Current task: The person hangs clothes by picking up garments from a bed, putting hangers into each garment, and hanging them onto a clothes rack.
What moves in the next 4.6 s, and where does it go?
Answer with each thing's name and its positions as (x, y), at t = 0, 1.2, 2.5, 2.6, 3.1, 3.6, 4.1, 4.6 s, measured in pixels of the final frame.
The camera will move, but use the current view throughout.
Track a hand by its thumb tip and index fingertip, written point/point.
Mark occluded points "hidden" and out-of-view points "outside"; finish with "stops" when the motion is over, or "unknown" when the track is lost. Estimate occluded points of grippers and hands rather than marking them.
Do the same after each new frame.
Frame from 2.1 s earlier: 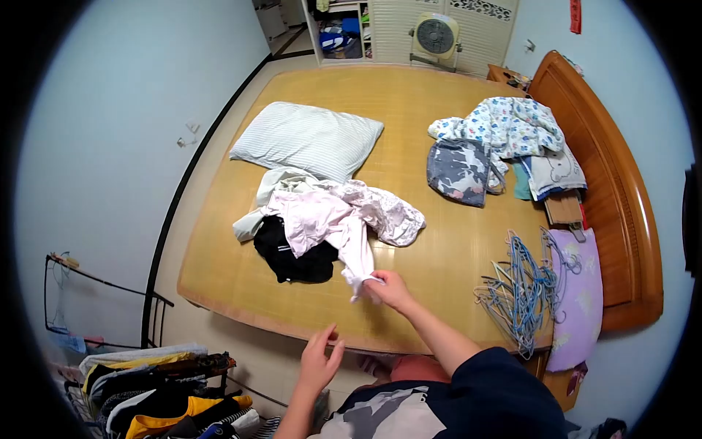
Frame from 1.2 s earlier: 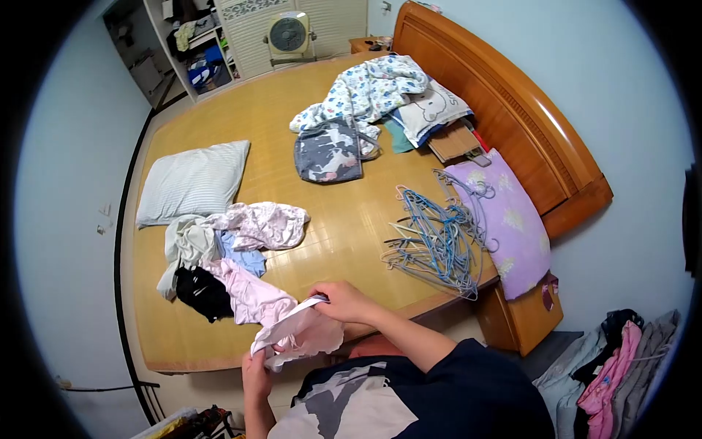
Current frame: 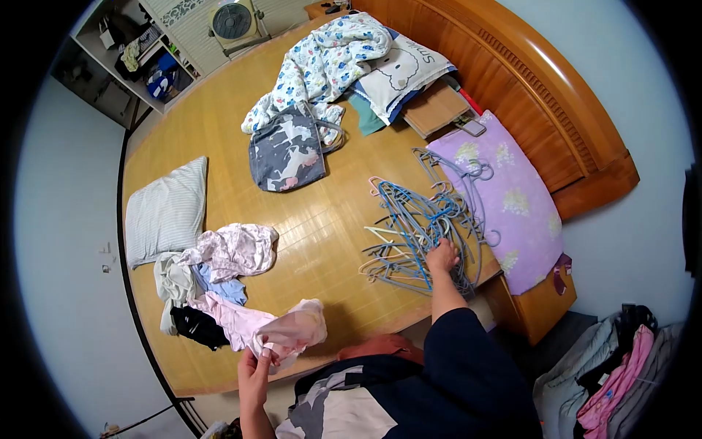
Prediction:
pale pink shirt: (265, 327) (252, 335) (199, 380) (204, 382) (204, 382) (204, 381) (215, 377) (219, 370)
blue clothes hanger: (410, 223) (411, 224) (266, 374) (255, 381) (246, 387) (226, 368) (220, 377) (240, 384)
left hand: (267, 350)/(269, 341) (255, 357)/(253, 346) (222, 408)/(222, 393) (222, 407)/(224, 397) (227, 403)/(220, 399) (211, 407)/(211, 404) (208, 417)/(208, 416) (208, 417)/(204, 418)
right hand: (434, 249)/(441, 240) (428, 258)/(428, 256) (285, 362)/(284, 361) (276, 369)/(276, 368) (262, 374)/(260, 370) (291, 365)/(289, 341) (275, 351)/(272, 356) (289, 300)/(274, 299)

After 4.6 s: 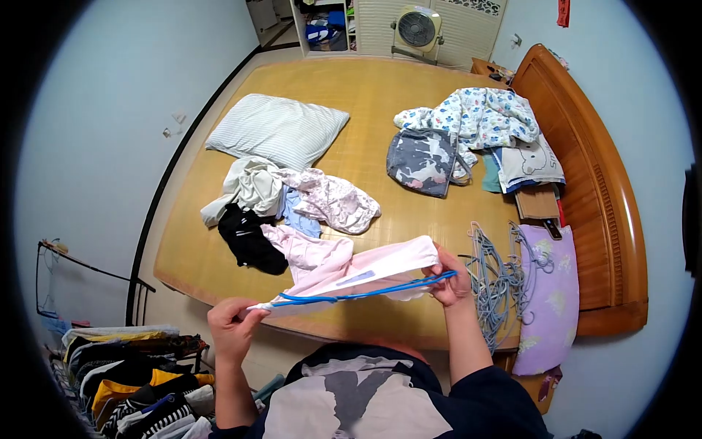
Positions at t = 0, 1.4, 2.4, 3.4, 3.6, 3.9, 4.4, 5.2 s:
pale pink shirt: (335, 269) (318, 279) (327, 264) (179, 367) (184, 403) (202, 429) outside outside
blue clothes hanger: (356, 292) (329, 269) (339, 242) (190, 270) (167, 327) (153, 382) outside hidden
left hand: (264, 310)/(256, 308) (245, 301)/(243, 297) (276, 281)/(250, 259) (160, 434)/(154, 421) outside/(155, 434) outside outside outside
right hand: (443, 250)/(427, 244) (410, 281)/(419, 251) (424, 249)/(421, 248) (326, 251)/(330, 260) (267, 293)/(272, 300) (203, 338)/(209, 336) (162, 425)/(157, 427) outside

